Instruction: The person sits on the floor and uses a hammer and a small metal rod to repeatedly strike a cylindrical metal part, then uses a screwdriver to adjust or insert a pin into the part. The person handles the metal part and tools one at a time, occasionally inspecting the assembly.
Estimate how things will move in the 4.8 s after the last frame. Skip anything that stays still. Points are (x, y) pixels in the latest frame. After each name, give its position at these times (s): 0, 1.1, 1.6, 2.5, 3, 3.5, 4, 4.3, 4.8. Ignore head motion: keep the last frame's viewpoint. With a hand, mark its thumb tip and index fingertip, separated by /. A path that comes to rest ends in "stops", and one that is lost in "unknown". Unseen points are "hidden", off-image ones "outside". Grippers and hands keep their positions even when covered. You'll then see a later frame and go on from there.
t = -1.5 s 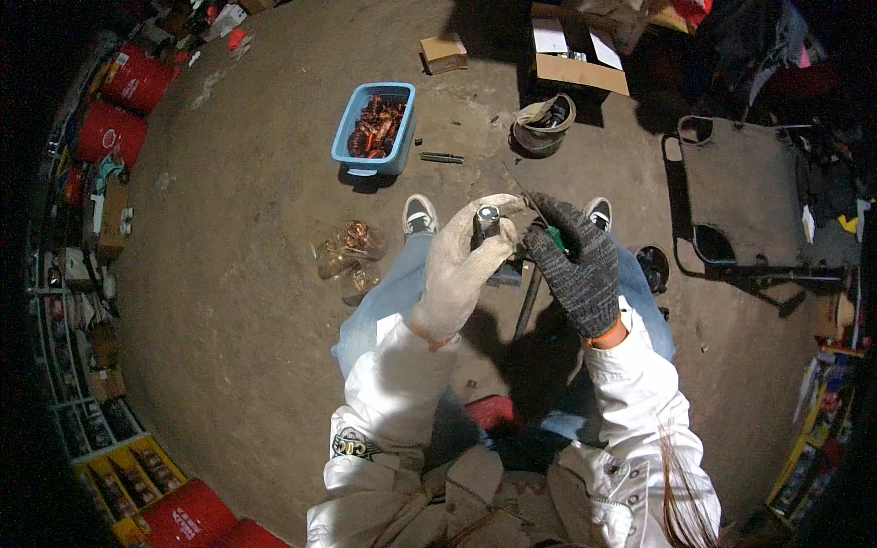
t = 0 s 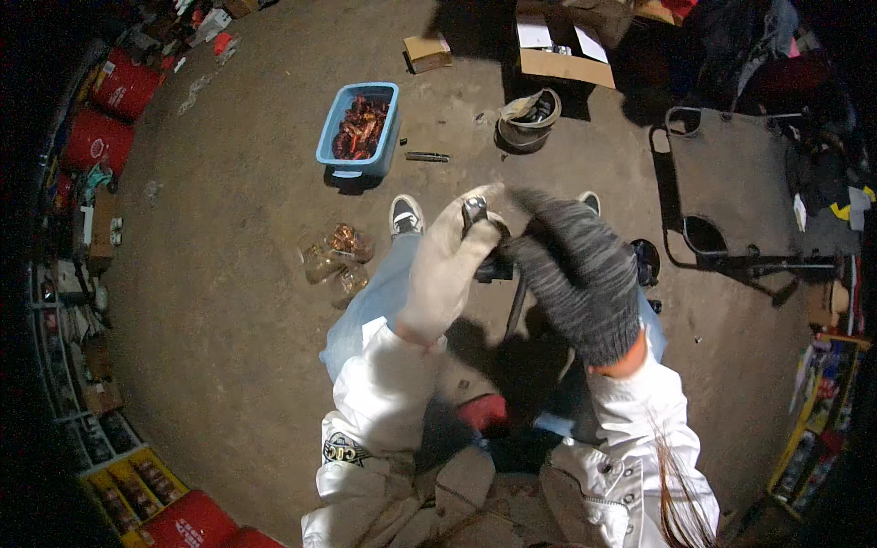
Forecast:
black cylindrical part with metal tip: (478, 223) (404, 238) (362, 244) (445, 236) (486, 298) (483, 316) stops
green-handled screwdriver: hidden hidden (484, 313) (459, 310) stops
left hand: (490, 226)/(494, 189) (423, 239)/(413, 206) (369, 242)/(338, 203) (441, 206)/(443, 208) (488, 297)/(483, 291) (486, 317)/(481, 311) stops
right hand: (522, 263)/(514, 217) (464, 367)/(460, 327) (480, 316)/(494, 308) (510, 335)/(518, 330) (520, 322)/(523, 319) (512, 328)/(514, 331) (519, 313)/(523, 315) stops

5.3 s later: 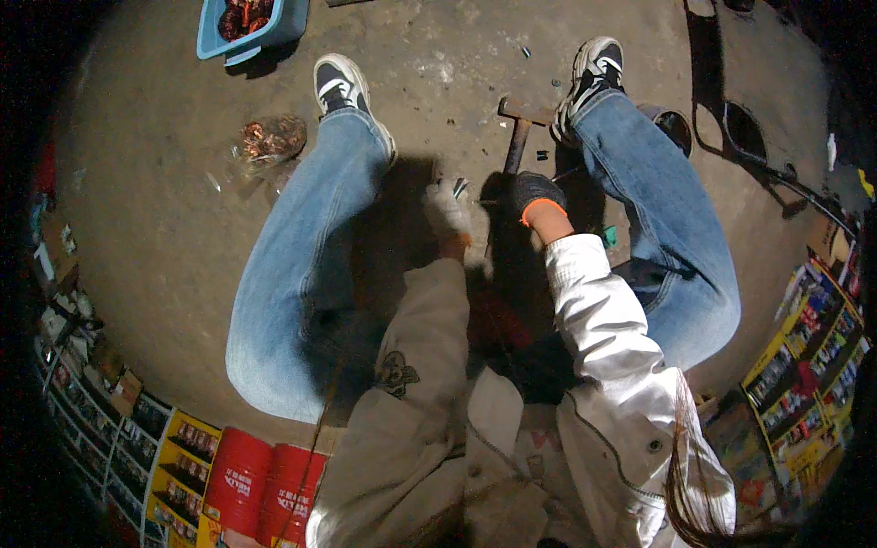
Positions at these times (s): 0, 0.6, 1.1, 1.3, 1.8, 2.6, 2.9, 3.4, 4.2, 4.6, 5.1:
black cylindrical part with metal tip: (459, 189) (457, 188) (457, 187) (457, 187) (457, 188) (459, 168) (499, 167) (752, 421) (525, 385) (142, 215) (166, 285)
small dark metal rod tool: (499, 201) (491, 192) (492, 189) (492, 186) (491, 187) (484, 222) hidden hidden hidden hidden hidden
left hand: (460, 192)/(452, 187) (460, 193)/(453, 186) (461, 190)/(453, 186) (459, 191)/(452, 186) (465, 184)/(455, 183) (462, 170)/(468, 168) (506, 173)/(522, 154) (634, 385)/(791, 449) (485, 304)/(514, 364) (223, 228)/(170, 174) (128, 263)/(144, 212)
right hand: (509, 195)/(520, 192) (501, 191)/(516, 191) (502, 188)/(518, 189) (500, 186)/(517, 186) (506, 185)/(508, 192) (474, 230)/(478, 222) (498, 178)/(495, 154) (684, 463)/(805, 405) (521, 401)/(569, 479) (580, 62)/(589, 15) (416, 193)/(432, 192)

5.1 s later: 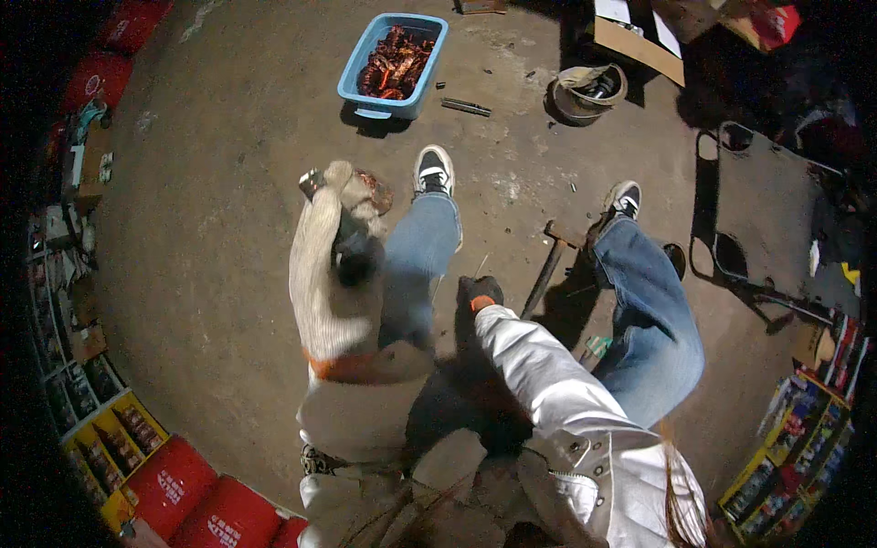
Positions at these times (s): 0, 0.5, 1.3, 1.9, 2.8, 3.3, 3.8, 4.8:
black cylindrical part with metal tip: (345, 236) (380, 196) (521, 206) (521, 211) (506, 205) (508, 208) (485, 190) (576, 262)
green-handled screwdriver: hidden (513, 203) (602, 259) (601, 260) (598, 262) (584, 251) (552, 228) hidden
left hand: (332, 199)/(350, 178) (416, 198)/(405, 180) (512, 222)/(526, 189) (519, 221)/(525, 190) (504, 227)/(516, 186) (504, 222)/(510, 186) (488, 205)/(481, 172) (593, 226)/(601, 196)
right hand: (459, 281)/(470, 286) (508, 209)/(509, 204) (622, 304)/(626, 268) (623, 306)/(624, 268) (619, 306)/(621, 267) (603, 297)/(601, 260) (571, 281)/(567, 233) (635, 418)/(633, 392)

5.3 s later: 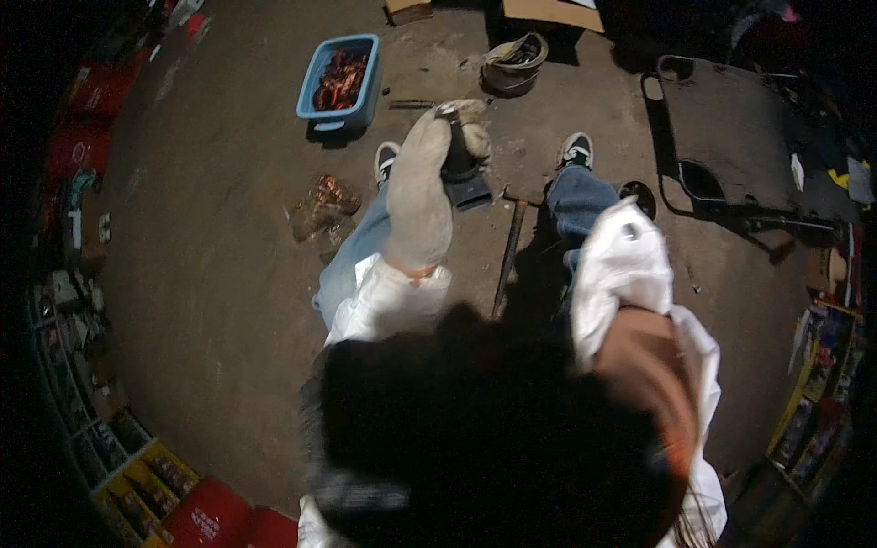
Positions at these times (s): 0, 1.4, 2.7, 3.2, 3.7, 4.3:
black cylindrical part with metal tip: (459, 158) (430, 157) (405, 142) (404, 145) (407, 149) (413, 145)
green-handled screwdriver: hidden (473, 150) (446, 156) (448, 158) (457, 162) (467, 161)
left hand: (439, 127)/(469, 116) (422, 143)/(439, 124) (425, 124)/(424, 128) (424, 123)/(429, 139) (426, 128)/(429, 146) (440, 128)/(439, 143)
right hand: (524, 265)/(511, 232) (518, 196)/(487, 143) (459, 190)/(444, 139) (464, 181)/(448, 147) (462, 182)/(449, 154) (478, 181)/(458, 145)

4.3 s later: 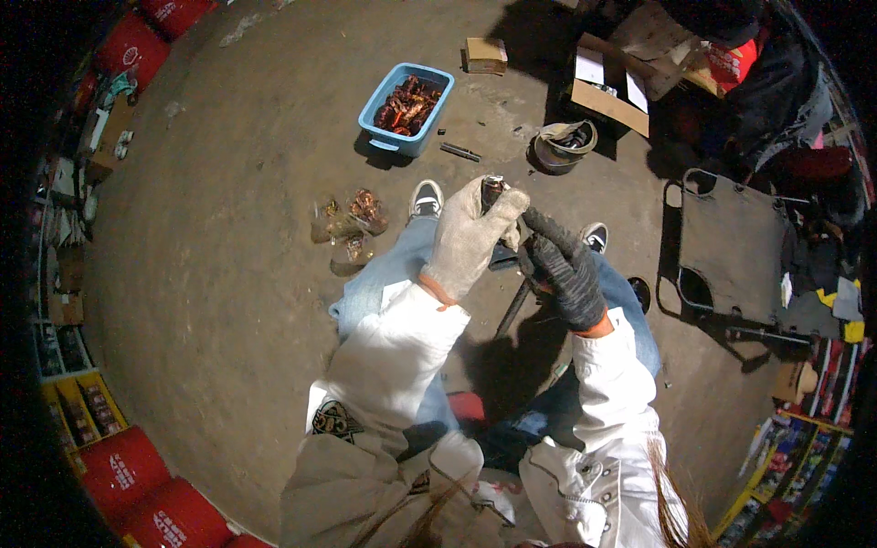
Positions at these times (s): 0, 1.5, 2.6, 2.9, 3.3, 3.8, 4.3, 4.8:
black cylindrical part with metal tip: (493, 201) (484, 200) (497, 197) (487, 190) (501, 197) (525, 230) (526, 246) (522, 246)
green-handled screwdriver: (526, 229) (522, 228) (534, 227) (551, 215) (542, 219) (580, 209) (565, 231) (561, 227)
left hand: (522, 196)/(514, 207) (508, 194)/(501, 198) (523, 200)/(511, 182) (509, 196)/(496, 171) (519, 208)/(508, 183) (535, 213)/(549, 194) (521, 214)/(556, 204) (510, 209)/(552, 205)
right hand: (531, 248)/(522, 212) (519, 253)/(512, 226) (536, 236)/(518, 217) (554, 235)/(554, 205) (548, 237)/(542, 210) (577, 222)/(566, 204) (565, 246)/(560, 220) (565, 248)/(555, 220)

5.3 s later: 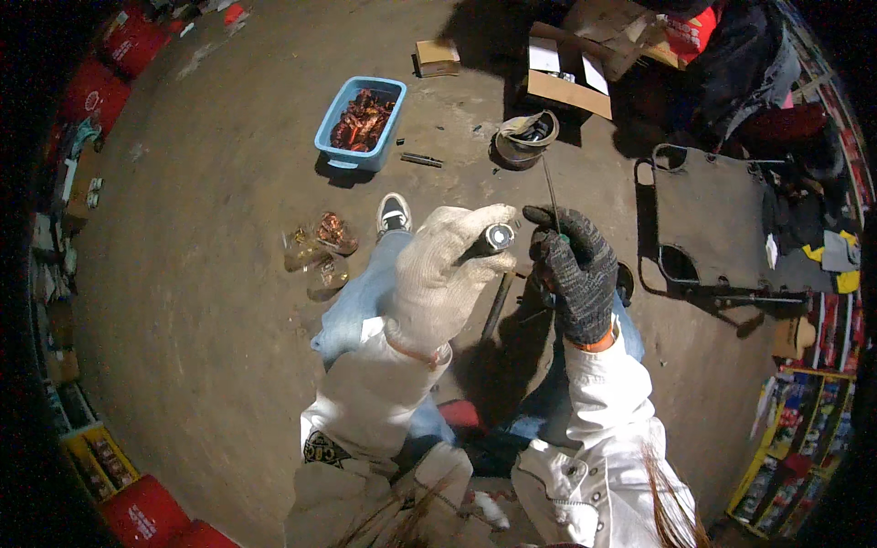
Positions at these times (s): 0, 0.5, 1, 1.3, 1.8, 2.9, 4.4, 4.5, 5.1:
black cylindrical part with metal tip: (492, 241) (510, 249) (510, 245) (512, 244) (506, 234) (450, 272) (455, 235) stops
green-handled screwdriver: (558, 229) (553, 240) (554, 237) (554, 232) (545, 216) (511, 254) (495, 242) (496, 242) (510, 254)
left hand: (500, 258)/(502, 213) (512, 265)/(518, 222) (504, 264)/(513, 220) (505, 262)/(515, 221) (506, 247)/(513, 219) (441, 223)/(474, 237) (488, 229)/(488, 222) (494, 231)/(491, 215) (497, 248)/(500, 216)
right hand: (539, 241)/(528, 219) (528, 258)/(525, 233) (526, 252)/(525, 232) (521, 245)/(525, 229) (527, 263)/(517, 235) (524, 277)/(512, 253) (486, 267)/(482, 244) (488, 266)/(484, 242) (524, 276)/(511, 249)

